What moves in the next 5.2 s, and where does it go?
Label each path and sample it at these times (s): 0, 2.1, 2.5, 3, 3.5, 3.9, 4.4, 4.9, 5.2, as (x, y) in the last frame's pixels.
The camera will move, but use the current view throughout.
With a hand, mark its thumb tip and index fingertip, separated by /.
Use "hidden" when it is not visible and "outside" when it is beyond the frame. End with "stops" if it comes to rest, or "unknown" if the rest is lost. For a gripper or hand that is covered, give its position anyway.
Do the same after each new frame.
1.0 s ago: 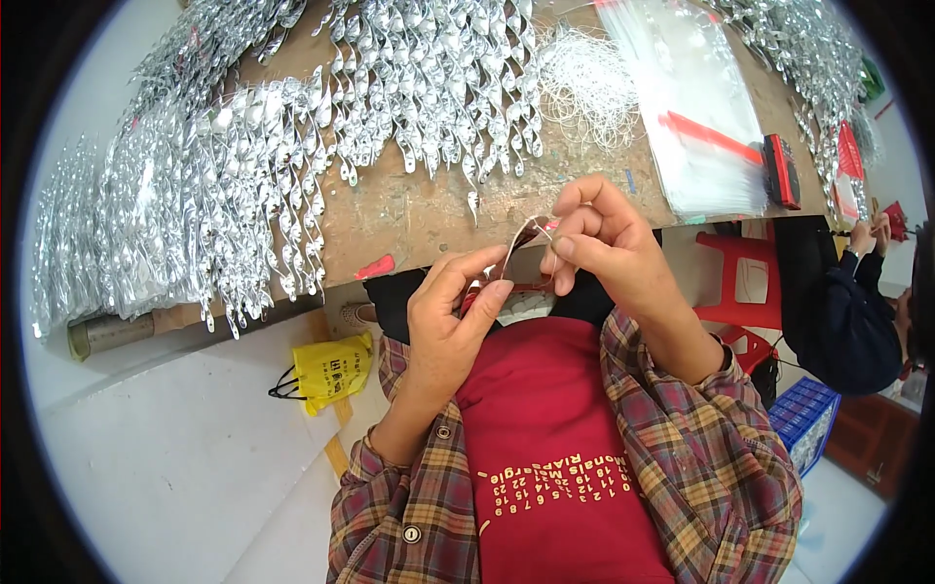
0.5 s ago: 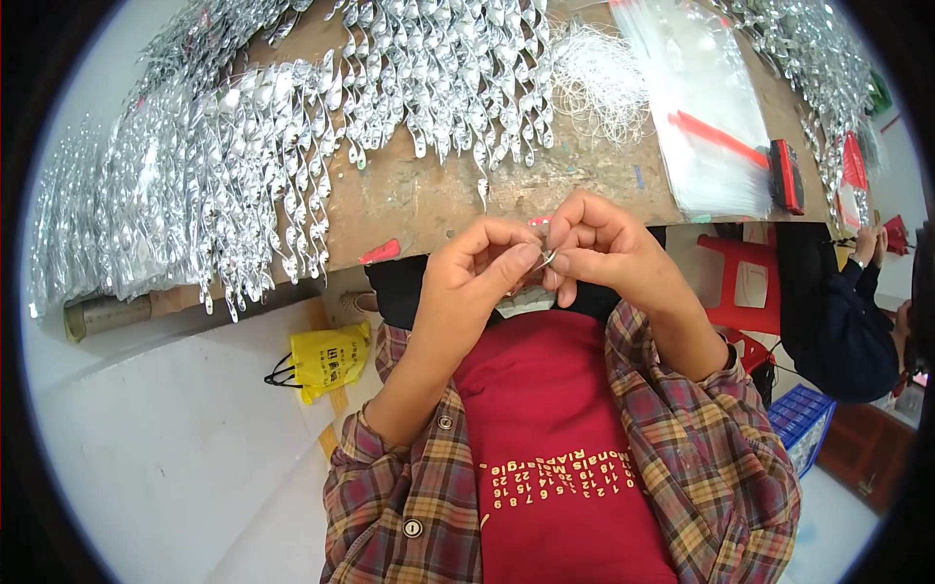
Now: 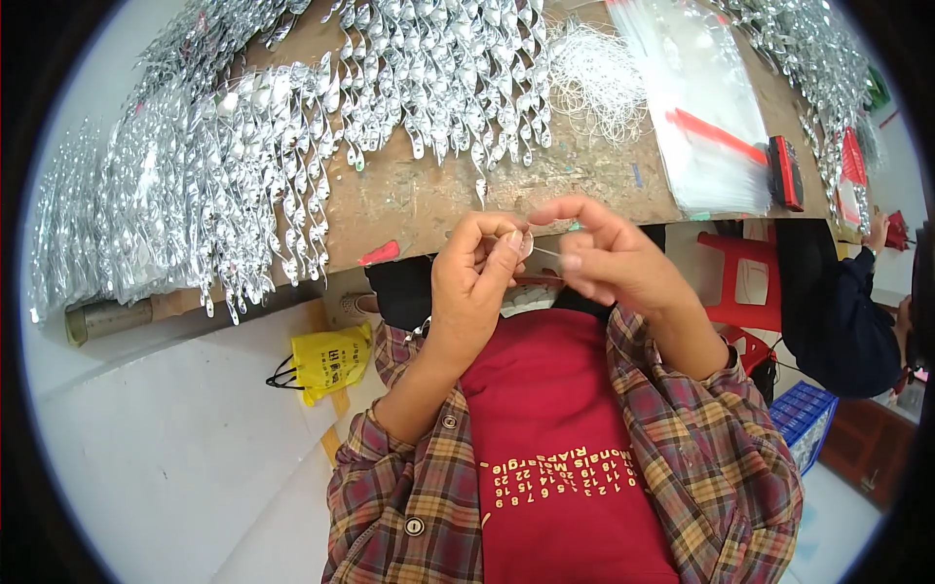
silver twisted spiral rod: (425, 324) (408, 322) (418, 312) (412, 314) (418, 311) (418, 310) (411, 312) stops
short white string: (544, 251) (550, 241) (536, 246) (532, 238) (531, 247) (529, 253) (529, 239) (529, 241) (537, 253)
left hand: (515, 240)/(519, 236) (521, 261)/(526, 257) (525, 255)/(528, 249) (516, 247)/(525, 240) (521, 254)/(524, 252) (524, 259)/(527, 255) (516, 247)/(525, 242) (519, 246)/(525, 246) (518, 252)/(525, 252)
right hand: (568, 248)/(540, 225) (574, 214)/(566, 203) (552, 245)/(542, 229) (547, 242)/(546, 239) (550, 241)/(544, 232) (538, 245)/(541, 241) (544, 243)/(546, 238) (550, 241)/(547, 236) (551, 239)/(545, 228)

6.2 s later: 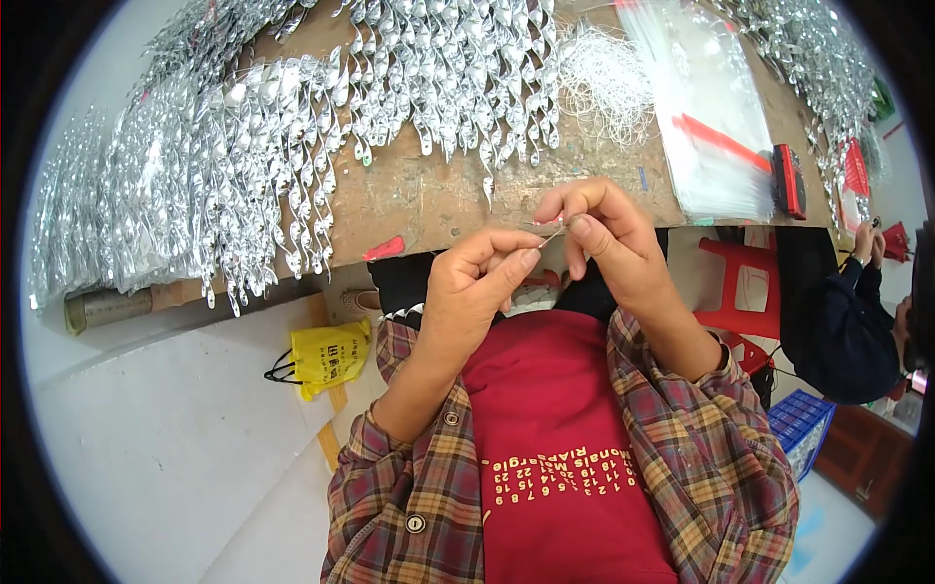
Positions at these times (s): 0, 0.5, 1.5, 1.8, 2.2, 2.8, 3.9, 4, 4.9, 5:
silver twisted spiral rod: (416, 308) (391, 318) hidden hidden hidden hidden hidden hidden hidden hidden
silver twisted spiral rod: hidden hidden hidden (534, 104) (452, 246) (424, 260) (502, 258) (504, 259) (482, 265) (480, 265)
short white string: hidden hidden hidden hidden hidden hidden (552, 218) (549, 215) (541, 252) (542, 250)
left hand: (532, 257)/(535, 243) (509, 251)/(520, 241) (353, 175)/(339, 141) (433, 223)/(431, 189) (388, 137)/(421, 126) (430, 218)/(444, 216) (510, 262)/(519, 232) (512, 264)/(519, 228) (519, 250)/(532, 235) (518, 244)/(528, 235)
right hand: (577, 217)/(571, 220) (571, 212)/(567, 212) (573, 138)/(563, 119) (554, 129)/(538, 120) (506, 316)/(493, 318) (617, 146)/(605, 139) (577, 226)/(575, 211) (575, 224)/(573, 209) (561, 248)/(547, 232) (561, 247)/(546, 232)

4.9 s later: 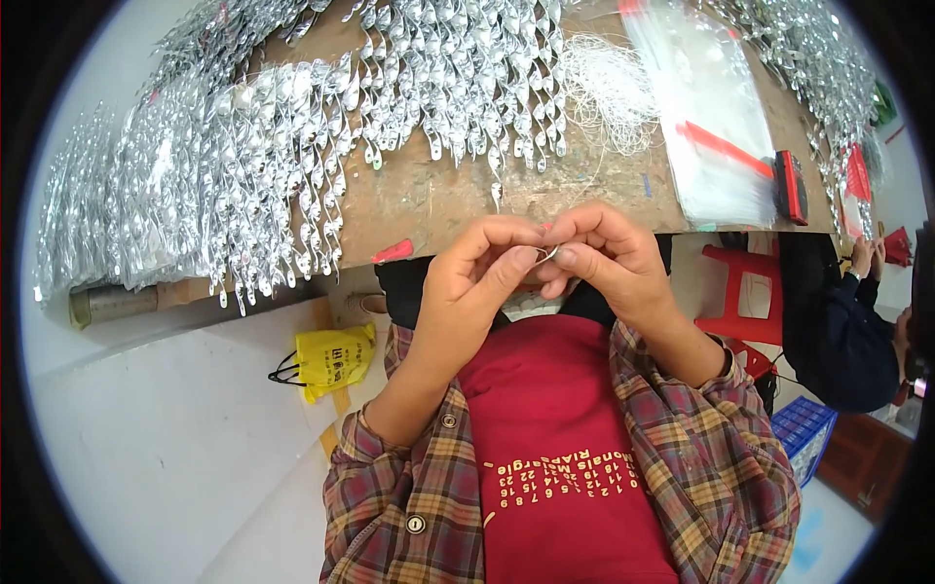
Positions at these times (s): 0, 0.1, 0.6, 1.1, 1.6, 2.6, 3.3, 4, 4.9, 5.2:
silver twisted spiral rod: (489, 269) (487, 268) (498, 268) (449, 279) (498, 309) (414, 317) (413, 317) (420, 317) (418, 326) (410, 327)
short white string: (546, 255) (547, 254) (548, 238) (536, 234) (545, 260) (534, 241) (536, 239) (532, 246) (545, 251) (555, 240)
left hand: (525, 254)/(537, 239) (525, 248)/(534, 239) (539, 246)/(548, 229) (474, 286)/(486, 249) (525, 330)/(535, 297) (523, 251)/(523, 245) (516, 245)/(525, 239) (522, 251)/(523, 245) (532, 251)/(536, 249) (532, 260)/(535, 253)
right hand: (566, 252)/(552, 237) (565, 251)/(551, 237) (568, 228)/(555, 230) (597, 192)/(587, 198) (573, 211)/(564, 214) (554, 245)/(547, 227) (551, 242)/(544, 234) (548, 246)/(547, 237) (559, 252)/(560, 243) (581, 231)/(580, 226)

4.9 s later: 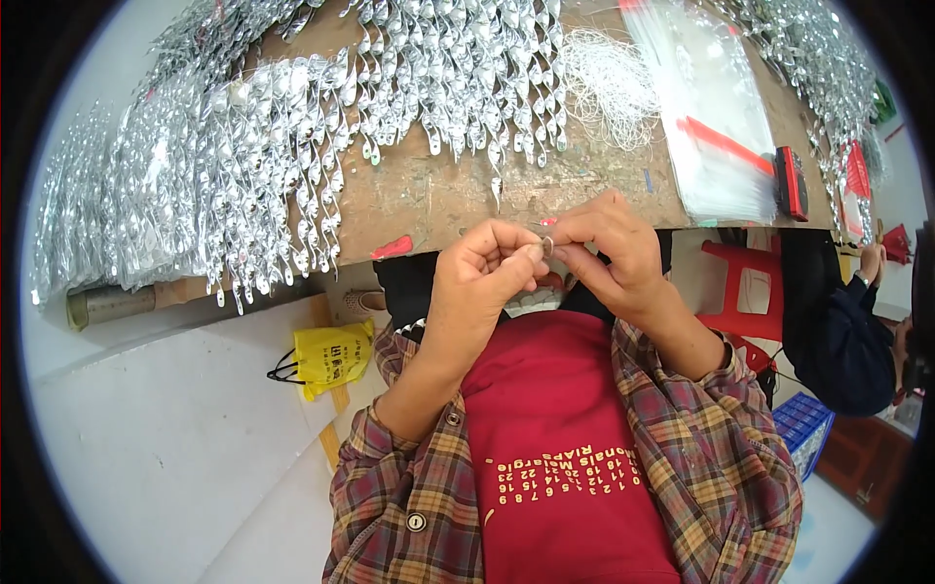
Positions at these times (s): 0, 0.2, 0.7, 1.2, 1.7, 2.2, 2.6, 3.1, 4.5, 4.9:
silver twisted spiral rod: (418, 323) (410, 324) (407, 330) (433, 318) (226, 129) hidden hidden hidden hidden hidden
silver twisted spiral rod: hidden hidden hidden hidden hidden (528, 86) (553, 213) (451, 244) (519, 218) (521, 220)
left hand: (534, 246)/(537, 244) (533, 256)/(536, 248) (535, 256)/(542, 248) (538, 287)/(550, 261) (231, 114)/(216, 100) (419, 202)/(417, 167) (480, 175)/(488, 156) (458, 186)/(453, 161) (556, 239)/(548, 234) (553, 239)/(547, 237)
right hand: (561, 248)/(561, 238) (583, 226)/(582, 221) (582, 198)/(576, 199) (661, 139)/(654, 132) (614, 167)/(605, 160) (534, 160)/(533, 136) (597, 302)/(594, 276) (644, 175)/(646, 173) (581, 197)/(573, 196) (602, 202)/(599, 180)

